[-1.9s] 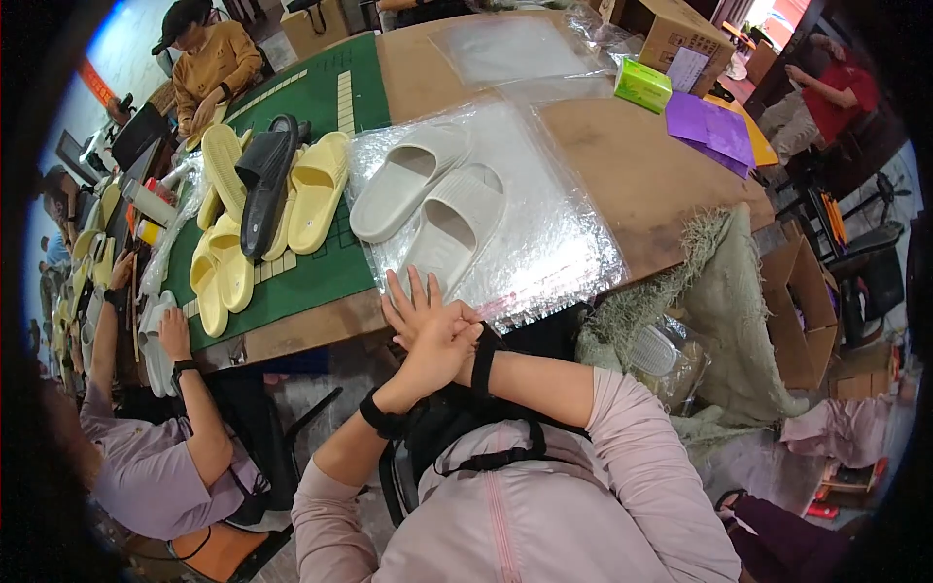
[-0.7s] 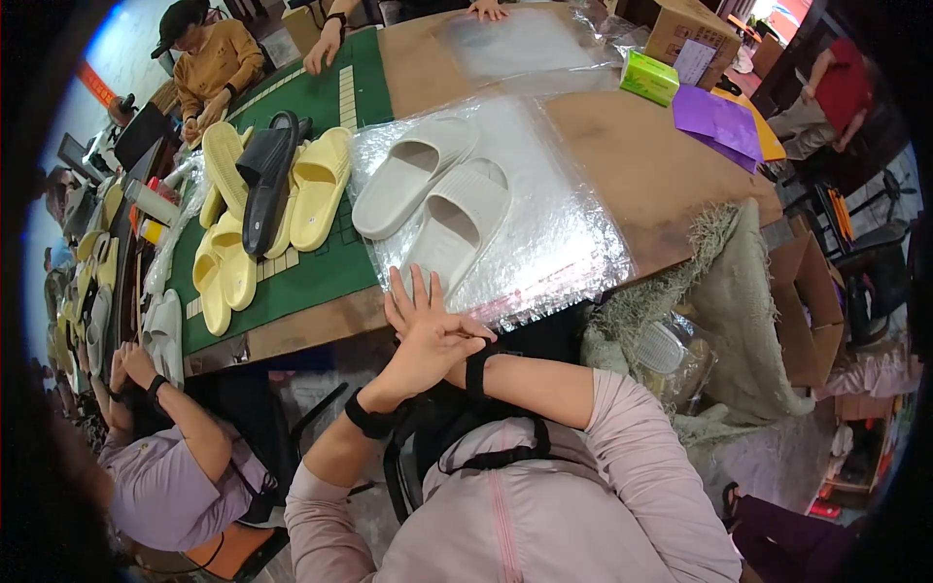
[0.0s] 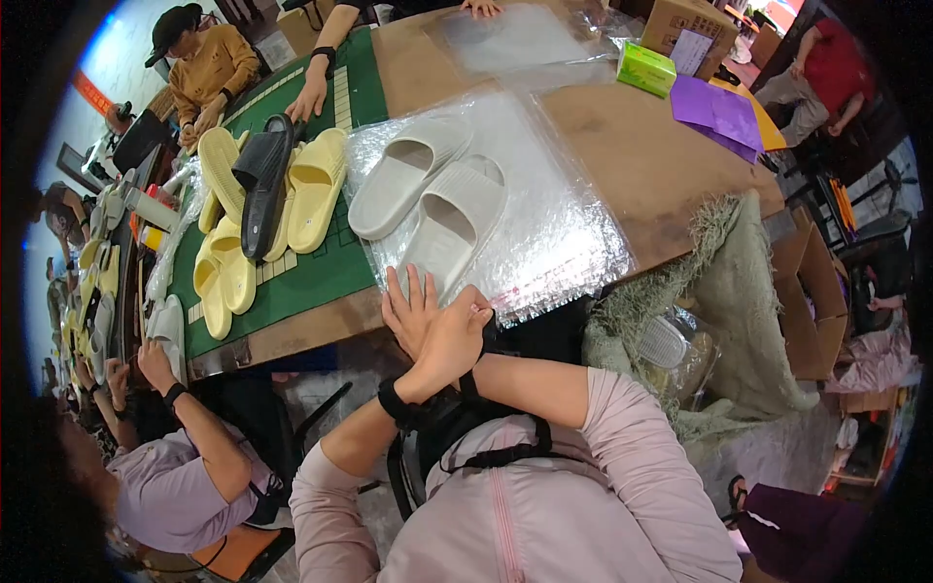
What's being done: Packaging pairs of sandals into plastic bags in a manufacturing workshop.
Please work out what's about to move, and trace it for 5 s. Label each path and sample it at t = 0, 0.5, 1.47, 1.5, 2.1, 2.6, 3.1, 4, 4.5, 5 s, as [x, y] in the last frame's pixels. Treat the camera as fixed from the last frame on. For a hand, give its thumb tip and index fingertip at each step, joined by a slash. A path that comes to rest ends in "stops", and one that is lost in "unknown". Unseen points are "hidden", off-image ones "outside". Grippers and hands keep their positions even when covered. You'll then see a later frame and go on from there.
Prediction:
light grey slide sandal: [408, 173] [408, 173] [408, 173] [408, 173] [408, 173] [408, 173] [408, 173] [406, 185] [409, 189] [456, 246]
light grey slide sandal: [453, 227] [453, 227] [453, 227] [453, 227] [453, 227] [453, 227] [449, 234] [476, 232] [499, 221] [519, 199]
left hand: [480, 307]/[477, 300] [470, 345]/[479, 335] [473, 368]/[485, 346] [473, 366]/[485, 343] [471, 365]/[470, 336] [430, 323]/[424, 289] [393, 268]/[381, 240] [404, 257]/[396, 227] [417, 262]/[407, 243] [450, 303]/[431, 271]
right hand: [405, 318]/[390, 289] [406, 319]/[392, 286] [421, 319]/[400, 284] [432, 313]/[408, 280] [401, 333]/[389, 291] [413, 322]/[396, 289] [471, 248]/[477, 223] [499, 246]/[496, 205] [519, 237]/[515, 206] [520, 241]/[521, 223]

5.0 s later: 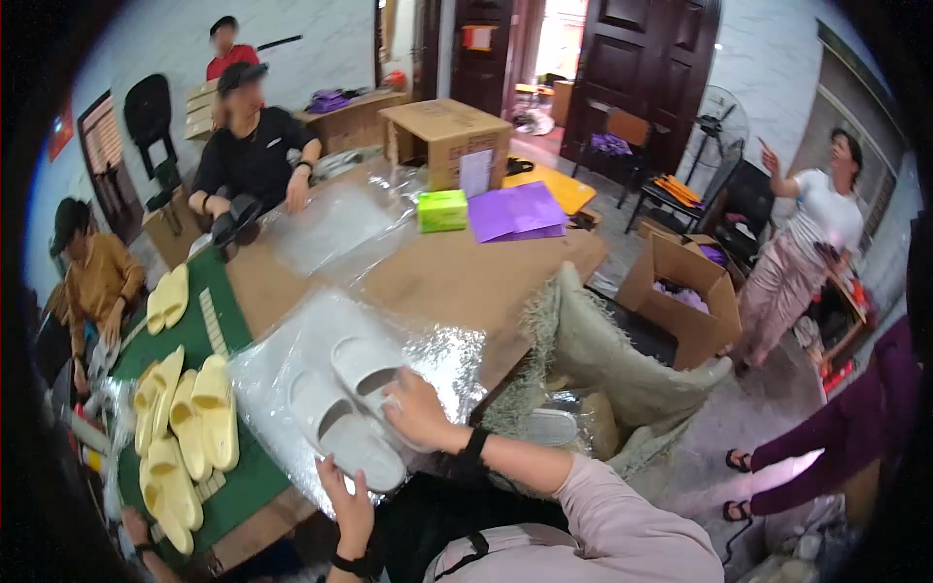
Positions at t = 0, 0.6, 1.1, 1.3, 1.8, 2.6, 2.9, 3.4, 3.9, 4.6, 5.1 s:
light grey slide sandal: [343, 430] [332, 413] [326, 401] [333, 414] [328, 415] [343, 422] stops
light grey slide sandal: [373, 376] [386, 377] [378, 360] [381, 375] [387, 389] stops
left hand: [358, 477]/[332, 457] [363, 482]/[346, 454] [350, 470]/[324, 446] [428, 478]/[407, 460] [424, 474]/[404, 466] [444, 494]/[423, 466] [435, 497]/[440, 477] [451, 516]/[449, 482] [463, 521]/[461, 485] [288, 435]/[301, 418] [260, 442]/[273, 427]
right hand: [389, 409]/[385, 394] [346, 427]/[342, 411] [351, 410]/[353, 393] [352, 414]/[357, 403] [331, 402]/[345, 403] [335, 448]/[332, 436] [328, 475]/[326, 463] [341, 481]/[336, 468] [359, 498]/[357, 486] [357, 511]/[348, 506] [339, 524]/[337, 536]

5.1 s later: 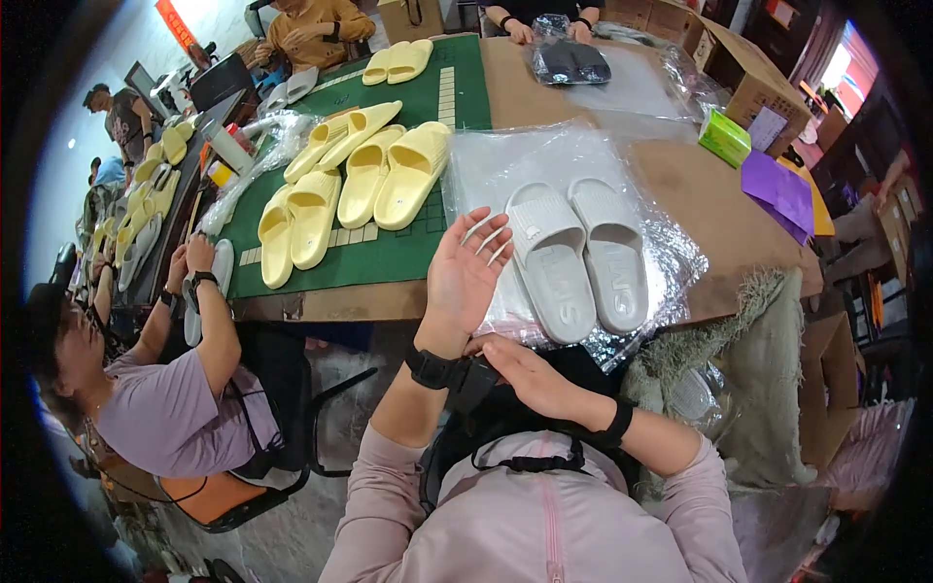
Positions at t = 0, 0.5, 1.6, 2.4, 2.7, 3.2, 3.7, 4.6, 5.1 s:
light grey slide sandal: [553, 258] [553, 258] [553, 258] [664, 218] [624, 323] [571, 394] [572, 394] [583, 311] [555, 254]
light grey slide sandal: [611, 252] [611, 252] [610, 236] [717, 207] [658, 276] [600, 324] [585, 319] [642, 268] [624, 232]
clear plastic bag: [566, 230] [566, 230] [566, 230] [566, 230] [546, 223] [556, 225] [555, 219] stops
left hand: [460, 219]/[483, 213] [489, 220]/[512, 227] [555, 346]/[561, 333] [557, 336]/[575, 313] [531, 323]/[539, 289] [518, 304]/[515, 300] [524, 292]/[518, 284] [549, 290]/[549, 281] [560, 307]/[559, 301]
right hand: [487, 346]/[466, 356] [491, 342]/[465, 367] [570, 258]/[572, 240] [685, 233]/[686, 216] [651, 324]/[641, 291] [613, 388]/[588, 356] [629, 385]/[601, 361] [632, 320]/[624, 297] [599, 280]/[604, 251]

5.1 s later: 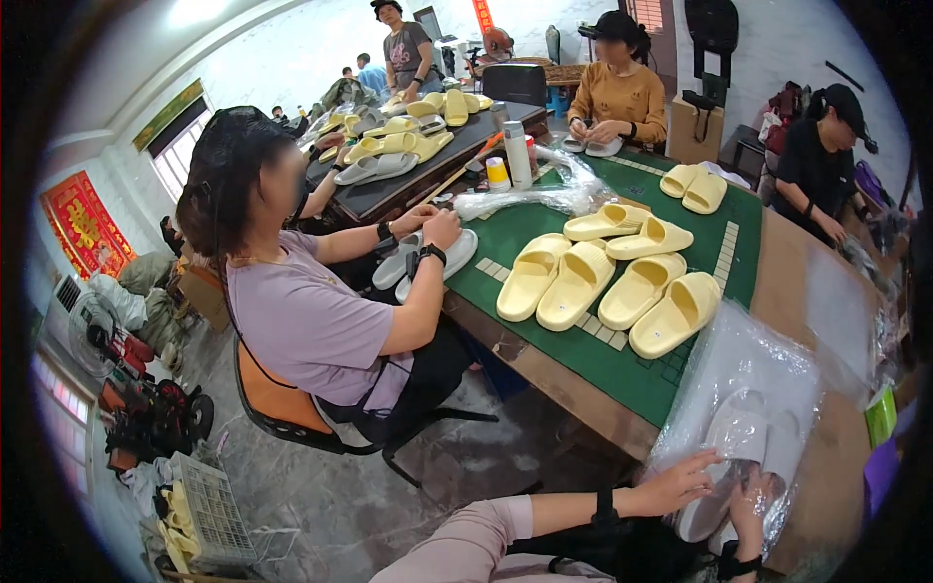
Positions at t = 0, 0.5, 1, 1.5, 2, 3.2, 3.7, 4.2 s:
light grey slide sandal: [729, 455] [724, 449] [728, 428] stops
light grey slide sandal: [777, 463] [773, 462] [774, 455] [757, 477] [757, 477] [757, 477] [757, 477] [769, 466]
clear plastic bag: [744, 426] [739, 420] [739, 420] [735, 432] [735, 432] [725, 428] [739, 431] [748, 427]
left hand: [702, 497]/[705, 492] [691, 501]/[709, 484] [682, 502]/[707, 486] [622, 469]/[633, 457] [591, 563]/[625, 563] [632, 518]/[648, 499] [693, 497]/[699, 454] [684, 513]/[704, 459]
right hand: [734, 491]/[754, 469] [704, 537]/[718, 517] [721, 522]/[734, 508] [633, 456]/[625, 456] [590, 459]/[598, 461] [670, 476]/[673, 471] [740, 525]/[744, 522] [706, 500]/[720, 471]

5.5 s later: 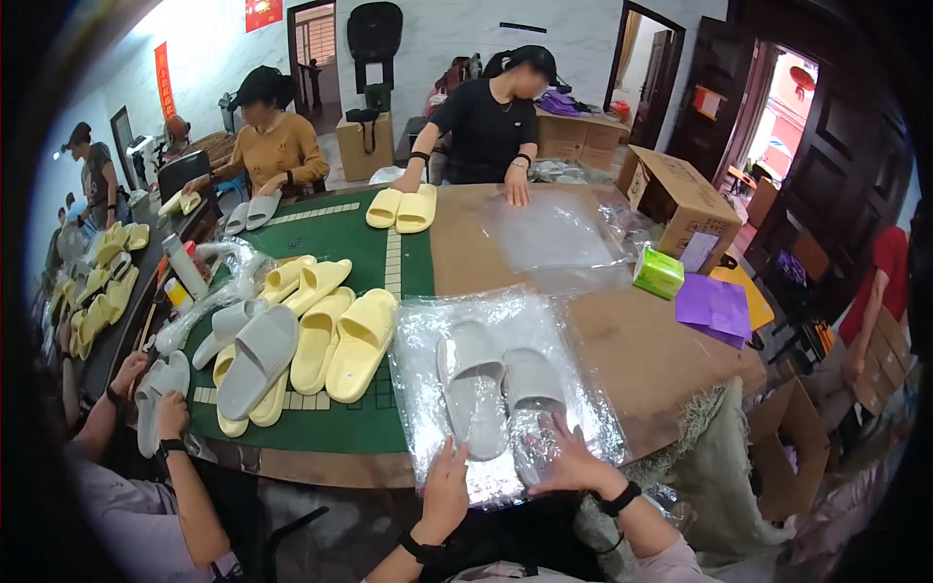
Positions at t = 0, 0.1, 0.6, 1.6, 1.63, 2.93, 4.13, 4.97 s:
light grey slide sandal: [472, 386] [473, 387] [472, 383] [484, 388] [484, 388] [484, 388] [480, 401] [725, 492]
light grey slide sandal: [536, 410] [538, 411] [527, 368] [538, 370] [538, 370] [538, 370] [529, 389] [752, 489]
clear plastic bag: [499, 394] [498, 396] [501, 394] [513, 407] [513, 408] [506, 410] [511, 406] [736, 493]
left hand: [462, 471]/[465, 445] [464, 473]/[473, 444] [456, 474]/[477, 440] [482, 464]/[483, 430] [484, 462]/[483, 428] [494, 482]/[490, 439] [480, 477]/[487, 463] unknown
right hand: [529, 494]/[524, 438] [537, 494]/[525, 439] [534, 448]/[523, 418] [537, 438]/[536, 418] [523, 450]/[529, 421] [533, 448]/[527, 429] [541, 459]/[523, 429] [766, 511]/[777, 487]

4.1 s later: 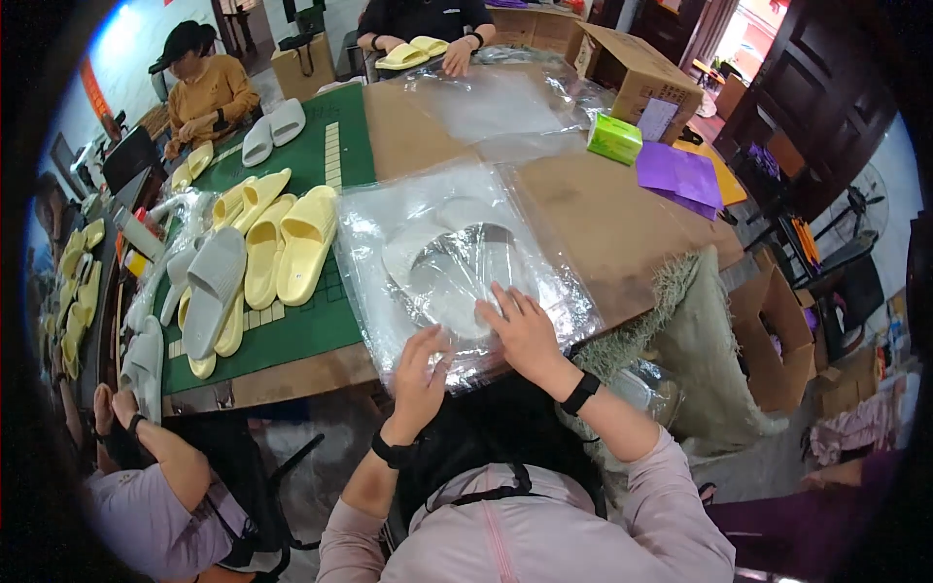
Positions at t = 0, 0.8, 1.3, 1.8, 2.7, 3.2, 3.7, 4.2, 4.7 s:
light grey slide sandal: [430, 277] [712, 367] hidden hidden hidden hidden hidden hidden hidden
light grey slide sandal: [481, 258] [740, 368] hidden hidden hidden hidden hidden hidden hidden
clear plastic bag: [459, 274] [722, 370] [680, 359] hidden hidden hidden hidden hidden hidden
right hand: [507, 336]/[480, 303] [759, 394]/[767, 368] [708, 376]/[713, 354] [721, 362]/[720, 346] [508, 360]/[494, 329] [491, 352]/[471, 334] [472, 364]/[450, 338] [463, 372]/[439, 342] [465, 374]/[439, 342]

